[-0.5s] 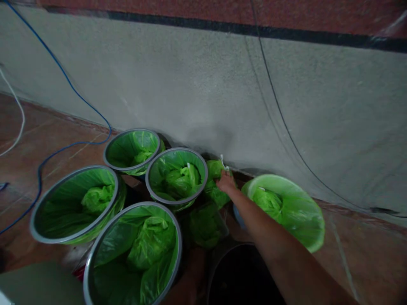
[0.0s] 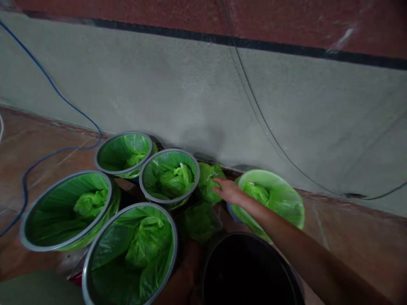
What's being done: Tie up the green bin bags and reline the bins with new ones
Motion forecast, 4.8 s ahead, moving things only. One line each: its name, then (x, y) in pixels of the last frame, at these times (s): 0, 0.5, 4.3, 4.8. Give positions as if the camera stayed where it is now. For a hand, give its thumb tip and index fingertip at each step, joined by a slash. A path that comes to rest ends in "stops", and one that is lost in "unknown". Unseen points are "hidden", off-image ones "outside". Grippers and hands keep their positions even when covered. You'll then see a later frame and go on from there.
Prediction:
dark round bin: (251, 274) (246, 284) outside outside
right hand: (214, 189)/(213, 182) (291, 284)/(283, 256) unknown

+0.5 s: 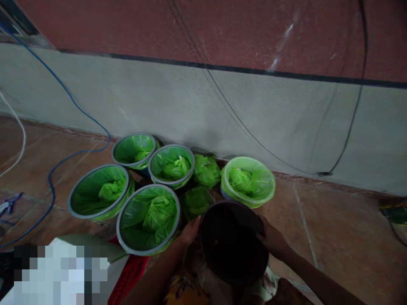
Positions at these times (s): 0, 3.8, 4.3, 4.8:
dark round bin: (233, 242) (241, 246) stops

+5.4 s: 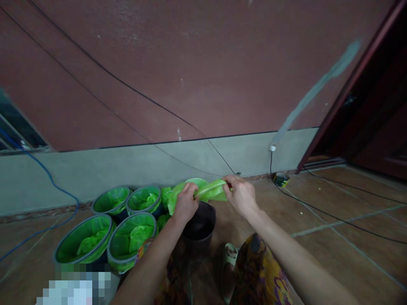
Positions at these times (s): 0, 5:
new green bin bag: (207, 191) (157, 262)
left hand: (196, 195)/(199, 194) (111, 273)/(107, 265)
right hand: (227, 184)/(222, 181) (197, 233)/(197, 235)

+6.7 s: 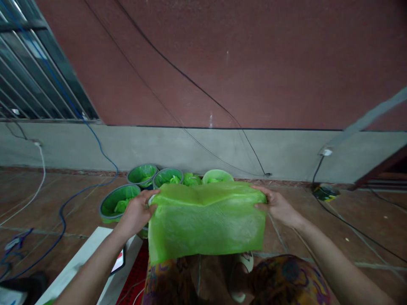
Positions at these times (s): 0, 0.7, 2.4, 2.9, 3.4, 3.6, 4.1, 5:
new green bin bag: (207, 219) (215, 201) (211, 206) (202, 197) (216, 208) (220, 210) (219, 216) (222, 210)
left hand: (160, 205)/(162, 192) (162, 181)/(159, 182) (164, 202)/(160, 196) (157, 182)/(159, 186) unknown
right hand: (254, 206)/(248, 189) (276, 190)/(273, 194) unknown

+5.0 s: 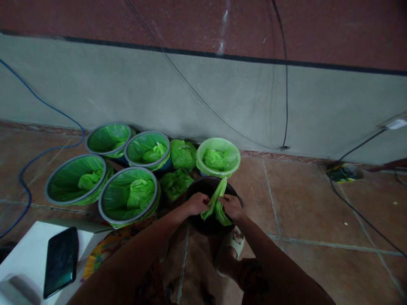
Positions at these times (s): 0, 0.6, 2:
left hand: (209, 208)/(210, 208) (213, 194)/(207, 192) (180, 209)/(180, 206)

